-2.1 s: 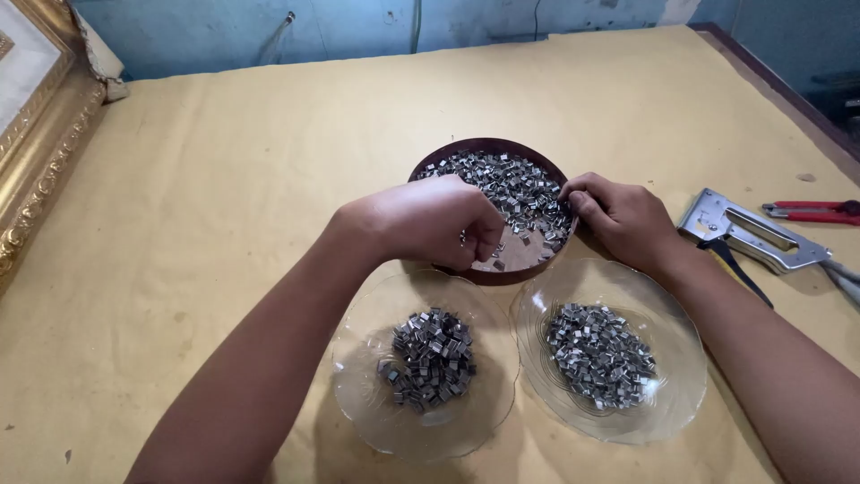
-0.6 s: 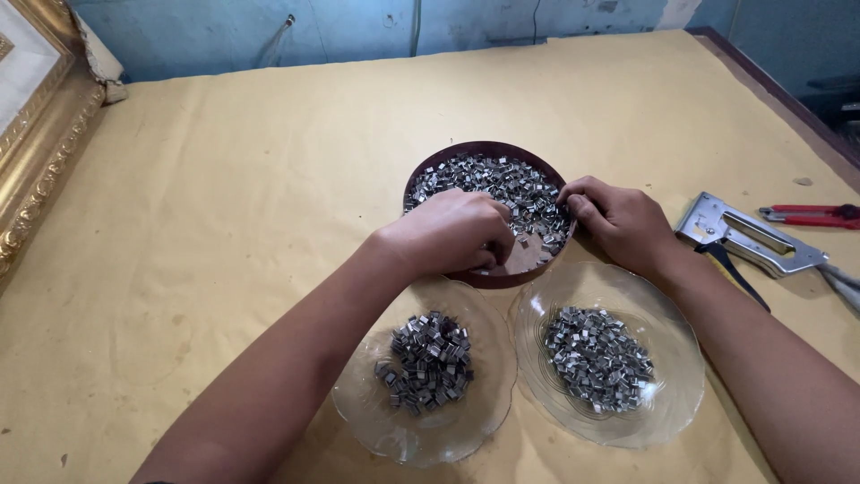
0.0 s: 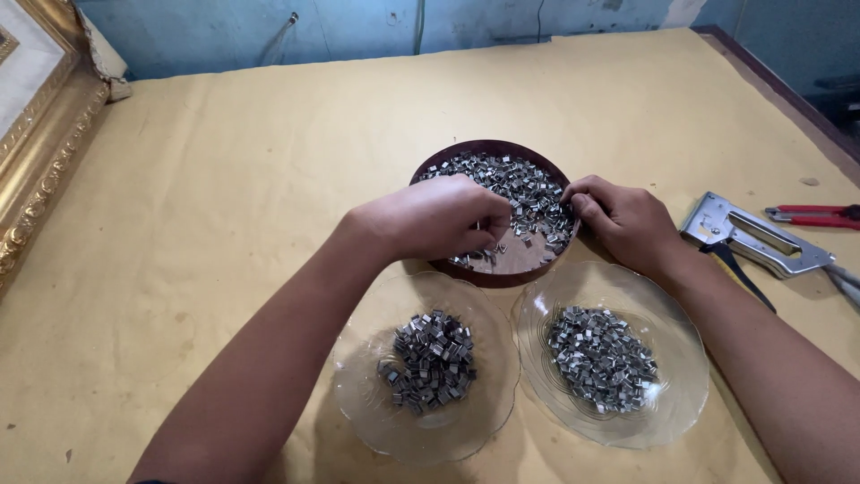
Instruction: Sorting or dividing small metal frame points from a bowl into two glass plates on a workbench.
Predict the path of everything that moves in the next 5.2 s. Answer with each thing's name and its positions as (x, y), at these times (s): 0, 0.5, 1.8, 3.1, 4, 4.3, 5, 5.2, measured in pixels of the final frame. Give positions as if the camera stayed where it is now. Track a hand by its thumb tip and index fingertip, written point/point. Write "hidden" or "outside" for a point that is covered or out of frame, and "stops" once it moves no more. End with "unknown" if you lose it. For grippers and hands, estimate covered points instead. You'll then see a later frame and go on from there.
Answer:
left hand: (489, 247)/(486, 244) (500, 259)/(496, 255) (492, 251)/(493, 244) (488, 225)/(499, 222) (478, 244)/(483, 243) (460, 256)/(472, 240) (475, 252)/(480, 249) (478, 247)/(479, 245)

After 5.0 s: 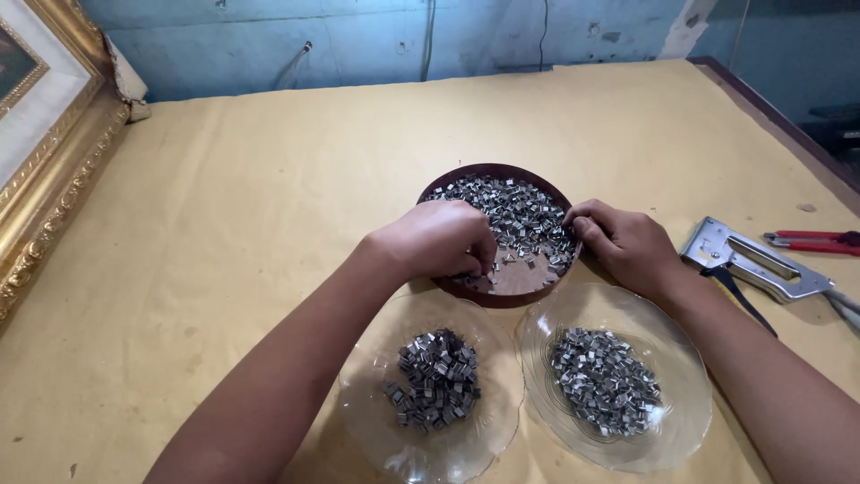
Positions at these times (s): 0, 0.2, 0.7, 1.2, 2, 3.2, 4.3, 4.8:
left hand: (480, 273)/(484, 270) (483, 268)/(483, 266) (478, 254)/(485, 253) (483, 254)/(486, 251) (479, 272)/(491, 272) (490, 271)/(501, 273) (477, 270)/(486, 266) (487, 275)/(490, 270)

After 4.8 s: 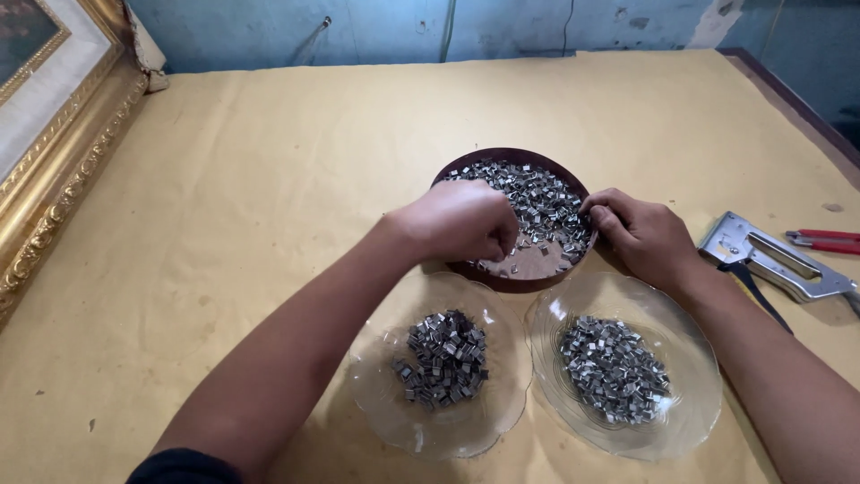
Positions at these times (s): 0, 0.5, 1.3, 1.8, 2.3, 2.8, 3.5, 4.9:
small metal frame point: hidden hidden hidden hidden (497, 257) (485, 313) hidden hidden
left hand: (501, 260)/(505, 255) (477, 216)/(486, 218) (490, 256)/(496, 255) (476, 243)/(482, 241) (493, 254)/(495, 249) (465, 265)/(489, 262) (504, 217)/(503, 214) (490, 240)/(505, 240)

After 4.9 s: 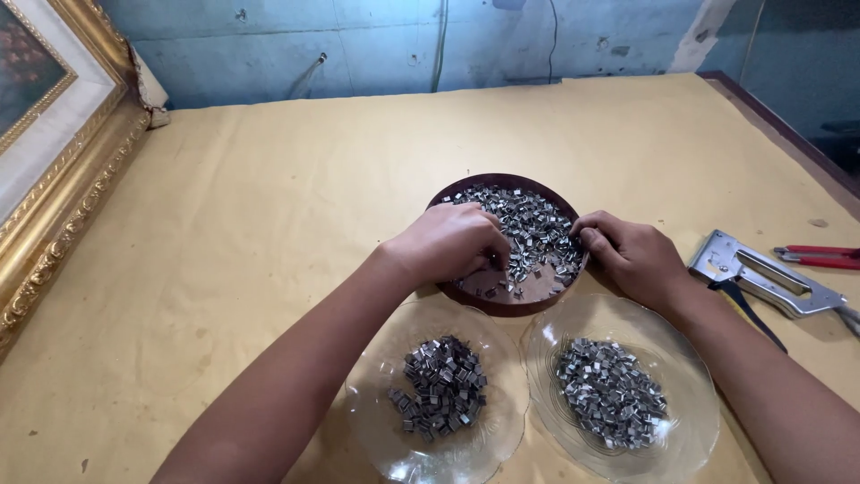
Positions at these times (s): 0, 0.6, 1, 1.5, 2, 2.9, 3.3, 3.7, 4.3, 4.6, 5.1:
left hand: (485, 264)/(500, 264) (481, 269)/(489, 265) (477, 266)/(488, 266) (481, 266)/(480, 260) (478, 265)/(493, 258) (488, 268)/(497, 272) (455, 297)/(492, 290) (483, 279)/(496, 276) (482, 281)/(481, 273) (485, 304)/(492, 298) (504, 285)/(501, 278)

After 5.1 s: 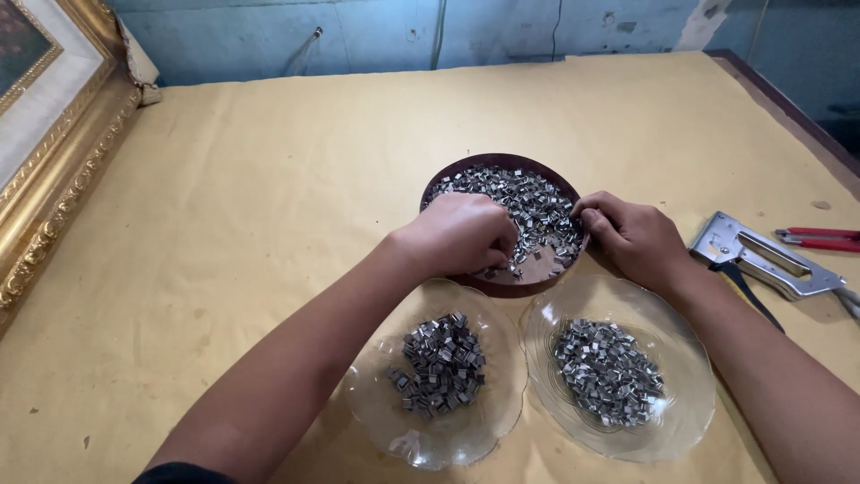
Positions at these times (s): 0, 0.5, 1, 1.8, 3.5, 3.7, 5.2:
left hand: (504, 265)/(501, 258) (493, 279)/(494, 274) (502, 263)/(501, 258) (472, 214)/(469, 208) (340, 221)/(350, 200) (335, 237)/(341, 216) (440, 194)/(398, 152)
right hand: (591, 215)/(577, 208) (589, 213)/(577, 206) (588, 213)/(577, 207) (609, 204)/(601, 197) unknown

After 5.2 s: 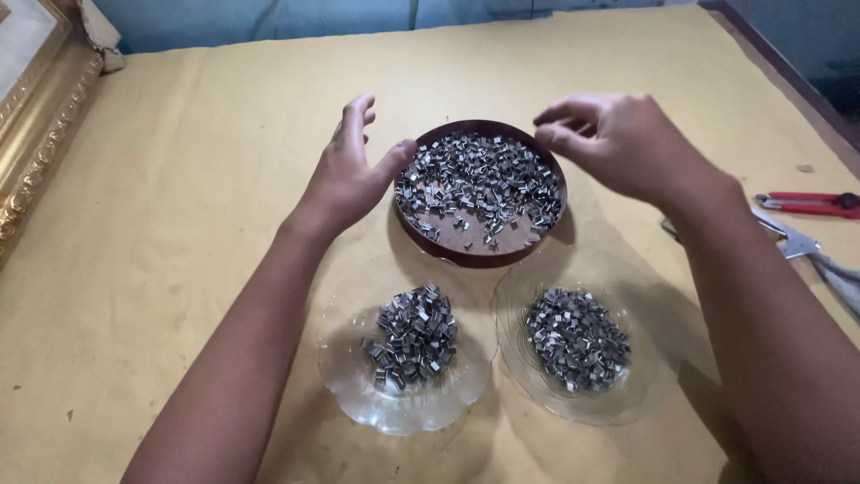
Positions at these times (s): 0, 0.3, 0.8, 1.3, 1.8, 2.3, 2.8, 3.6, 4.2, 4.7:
small metal frame point: hidden (468, 242) (468, 242) (468, 242) (468, 242) (461, 247) (460, 250) (466, 243) (445, 277) hidden
left hand: (417, 143)/(375, 103) (418, 171)/(406, 144) stops
right hand: (542, 138)/(536, 128) (512, 205)/(504, 193) (482, 222)/(484, 206) (478, 239)/(472, 232) (484, 230)/(484, 218) (483, 244)/(478, 246) (481, 253)/(468, 254) (474, 246)/(473, 236) (467, 232)/(453, 229) (502, 248)/(501, 236)

